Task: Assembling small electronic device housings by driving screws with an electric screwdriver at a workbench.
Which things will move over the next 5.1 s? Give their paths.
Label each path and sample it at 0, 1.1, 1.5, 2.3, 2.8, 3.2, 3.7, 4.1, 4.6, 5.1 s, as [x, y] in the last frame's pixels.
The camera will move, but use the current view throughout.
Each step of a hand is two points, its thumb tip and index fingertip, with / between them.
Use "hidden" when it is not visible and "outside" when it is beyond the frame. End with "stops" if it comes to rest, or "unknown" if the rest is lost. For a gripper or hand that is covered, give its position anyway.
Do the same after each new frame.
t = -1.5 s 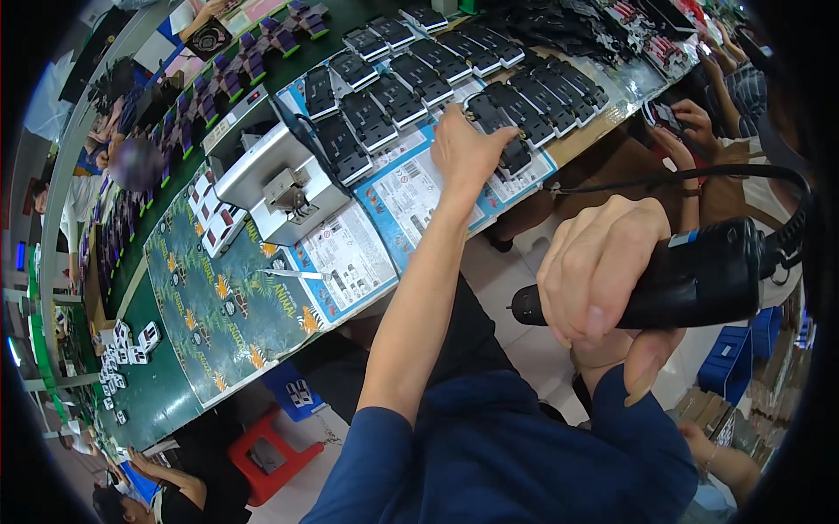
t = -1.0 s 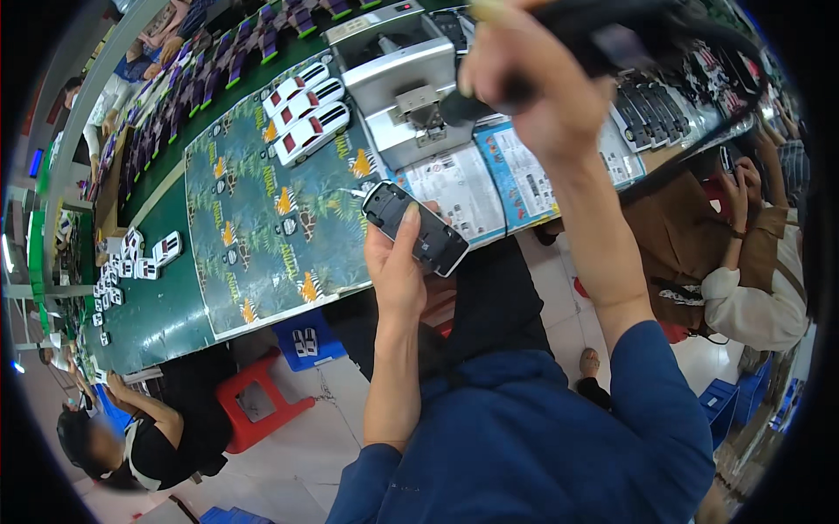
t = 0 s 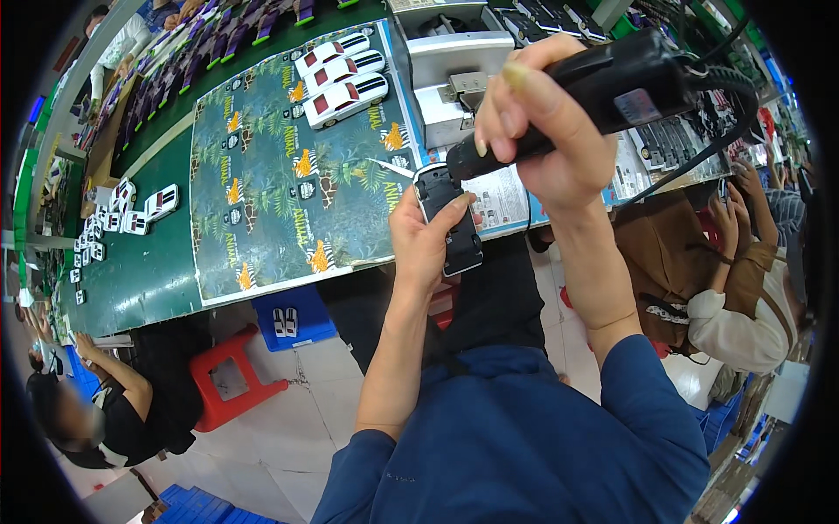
black electric screwdriver: [583, 98] [627, 87] [565, 43] [555, 158] [537, 151] [531, 152] [551, 111] [539, 76] [587, 117] [591, 112]
white toy car with black chassis: [448, 220] [421, 215] [422, 212] [413, 206] [411, 204] [411, 207] [474, 215] [459, 211] [489, 208] [497, 201]
left hand: [463, 200]/[454, 182] [427, 198]/[419, 179] [438, 208]/[418, 176] [427, 199]/[411, 173] [416, 189]/[416, 170] [416, 193]/[420, 176] [502, 227]/[480, 152] [432, 259]/[433, 249] [470, 259]/[474, 270] [482, 267]/[477, 272]
right hand: [518, 87]/[508, 83] [620, 54]/[582, 57] [507, 4]/[519, 17] [497, 171]/[492, 160] [441, 203]/[468, 180] [462, 189]/[456, 174] [464, 146]/[481, 102] [478, 141]/[498, 101] [511, 129]/[509, 112] [520, 121]/[519, 108]

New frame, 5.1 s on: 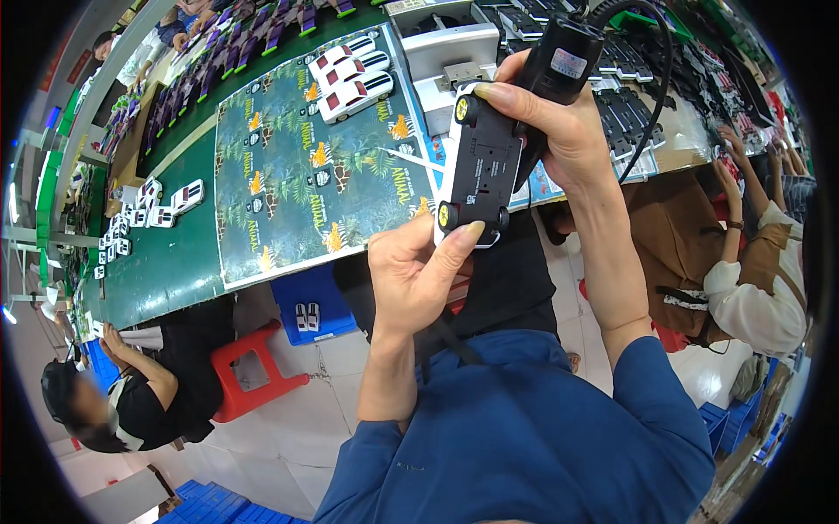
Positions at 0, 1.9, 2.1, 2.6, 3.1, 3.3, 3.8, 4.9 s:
black electric screwdriver: [556, 79] [566, 92] [573, 94] [565, 93] [550, 95] [547, 82] [601, 135] [575, 206]
white toy car with black chassis: [480, 166] [483, 176] [485, 178] [474, 179] [465, 194] [473, 185] [405, 196] [421, 194]
left hand: [473, 230]/[471, 238] [457, 244]/[453, 259] [452, 240]/[452, 253] [445, 224]/[447, 246] [440, 228]/[432, 267] [415, 224]/[458, 253] [366, 183]/[417, 166] [379, 180]/[428, 165]
right hand: [489, 92]/[493, 84] [503, 106]/[510, 92] [512, 104]/[520, 88] [504, 105]/[512, 91] [493, 115]/[501, 98] [488, 108]/[496, 96] [651, 90]/[607, 75] [544, 331]/[519, 261]

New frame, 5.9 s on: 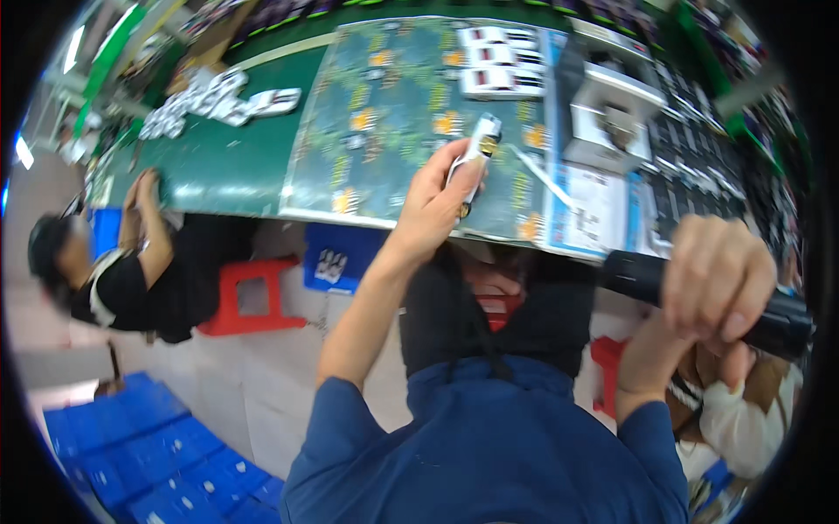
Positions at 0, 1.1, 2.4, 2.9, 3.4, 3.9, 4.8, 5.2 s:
black electric screwdriver: [708, 301] [745, 378] [682, 104] [703, 156] [681, 163] [669, 169] [704, 126] [667, 121]
white toy car with black chassis: hidden [657, 205] [536, 221] [541, 220] [541, 227] [542, 229] [521, 212] [512, 204]
left hand: [464, 168]/[474, 154] [640, 221]/[626, 192] [529, 194]/[538, 195] [551, 200]/[552, 191] [554, 206]/[554, 191] [556, 209]/[558, 198] [527, 215]/[526, 171] [521, 210]/[512, 160]
right hand: [713, 385]/[723, 339] [718, 440]/[733, 406] [646, 69]/[650, 88] [686, 120]/[675, 122] [633, 138]/[632, 142] [585, 161]/[604, 163] [677, 86]/[684, 98] [636, 96]/[638, 106]

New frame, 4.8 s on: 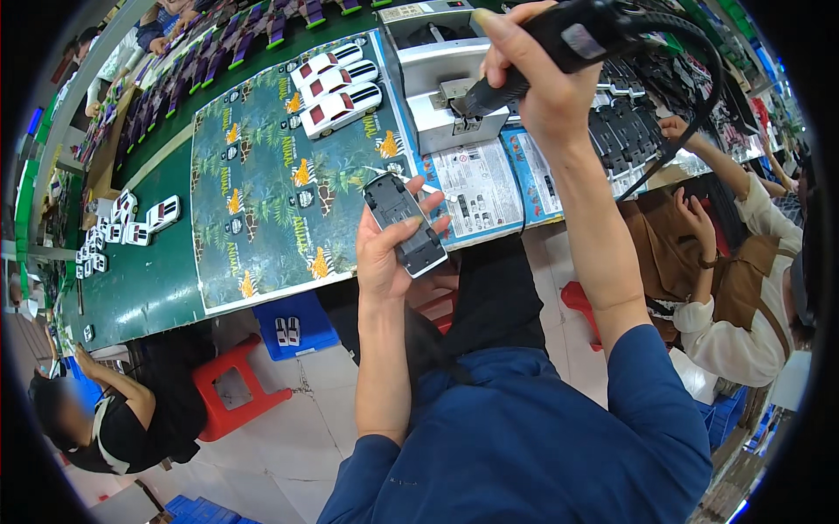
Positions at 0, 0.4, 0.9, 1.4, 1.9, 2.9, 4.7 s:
black electric screwdriver: [544, 50] [503, 66] [526, 169] [506, 161] [499, 190] [500, 210] hidden
white toy car with black chassis: [405, 224] [394, 220] [401, 215] [398, 213] [404, 206] [165, 286] hidden
white toy car with black chassis: hidden hidden hidden hidden hidden [148, 321] [386, 216]
left hand: [413, 224]/[399, 180] [404, 222]/[382, 175] [412, 216]/[387, 173] [404, 206]/[399, 170] [406, 185]/[406, 172] [201, 264]/[187, 246] [421, 172]/[417, 165]
right hand: [487, 23]/[506, 31] [452, 59]/[465, 68] [463, 181]/[468, 177] [406, 221]/[432, 204] [459, 219]/[468, 199] [549, 209]/[525, 175] unknown

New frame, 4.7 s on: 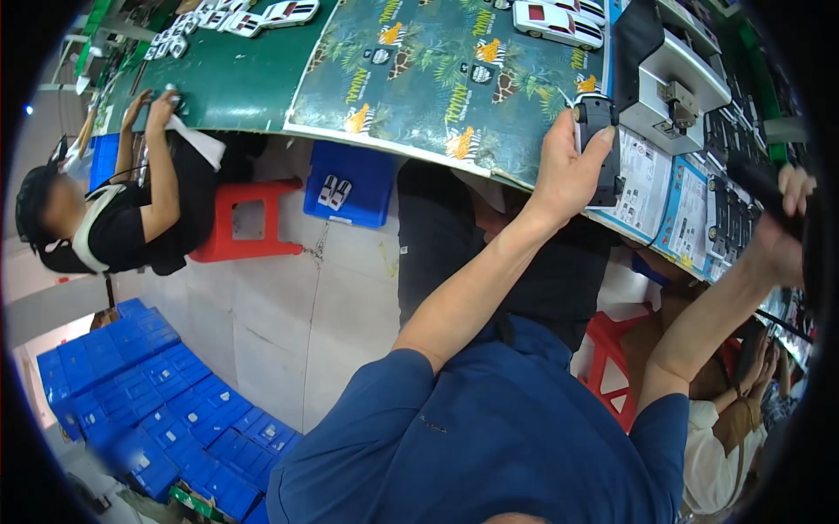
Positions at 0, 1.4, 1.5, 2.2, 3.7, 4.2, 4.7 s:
black electric screwdriver: hidden [765, 158] [760, 152] [720, 155] [747, 194] [751, 196] [741, 180]
white toy car with black chassis: [598, 149] [611, 161] [612, 160] [606, 171] [579, 142] stops
left hand: [607, 132]/[603, 123] [609, 152]/[605, 134] [611, 153]/[606, 133] [611, 168]/[606, 148] [578, 145]/[571, 108] [581, 144]/[576, 110] [575, 132]/[578, 109]

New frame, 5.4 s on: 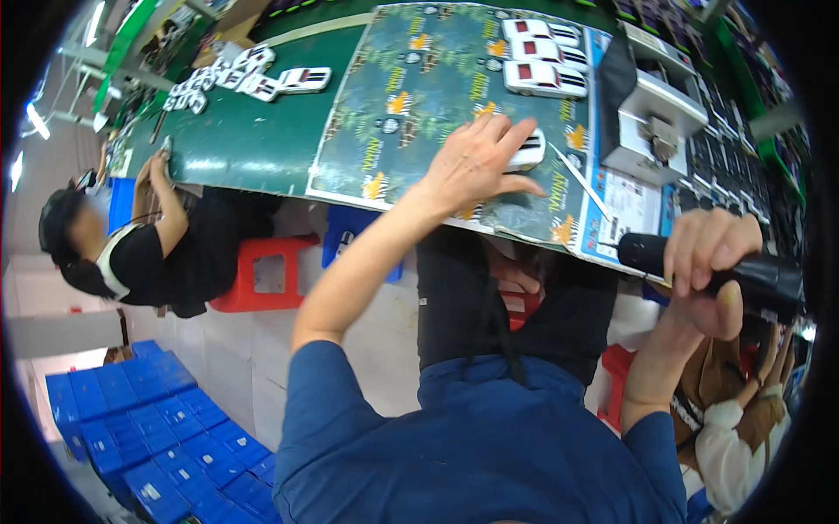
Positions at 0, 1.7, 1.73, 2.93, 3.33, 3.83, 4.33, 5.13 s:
black electric screwdriver: [714, 271] [781, 223] [774, 206] [714, 167] [714, 165] [719, 181] [764, 178] [727, 148]
white toy car with black chassis: hidden [592, 219] [581, 215] [580, 220] [580, 228] [581, 228] [565, 209] [557, 203]
left hand: [539, 192]/[528, 125] [596, 192]/[599, 186] [588, 188]/[592, 184] [605, 211]/[593, 192] [604, 223]/[598, 198] [605, 222]/[600, 198] [578, 214]/[572, 172] [566, 214]/[560, 154]
right hand: [726, 305]/[726, 259] [778, 168]/[772, 177] [767, 155]/[764, 165] [674, 136]/[670, 134] [633, 154]/[653, 157] [642, 166]/[660, 169] [750, 125]/[753, 135] [720, 85]/[717, 106]

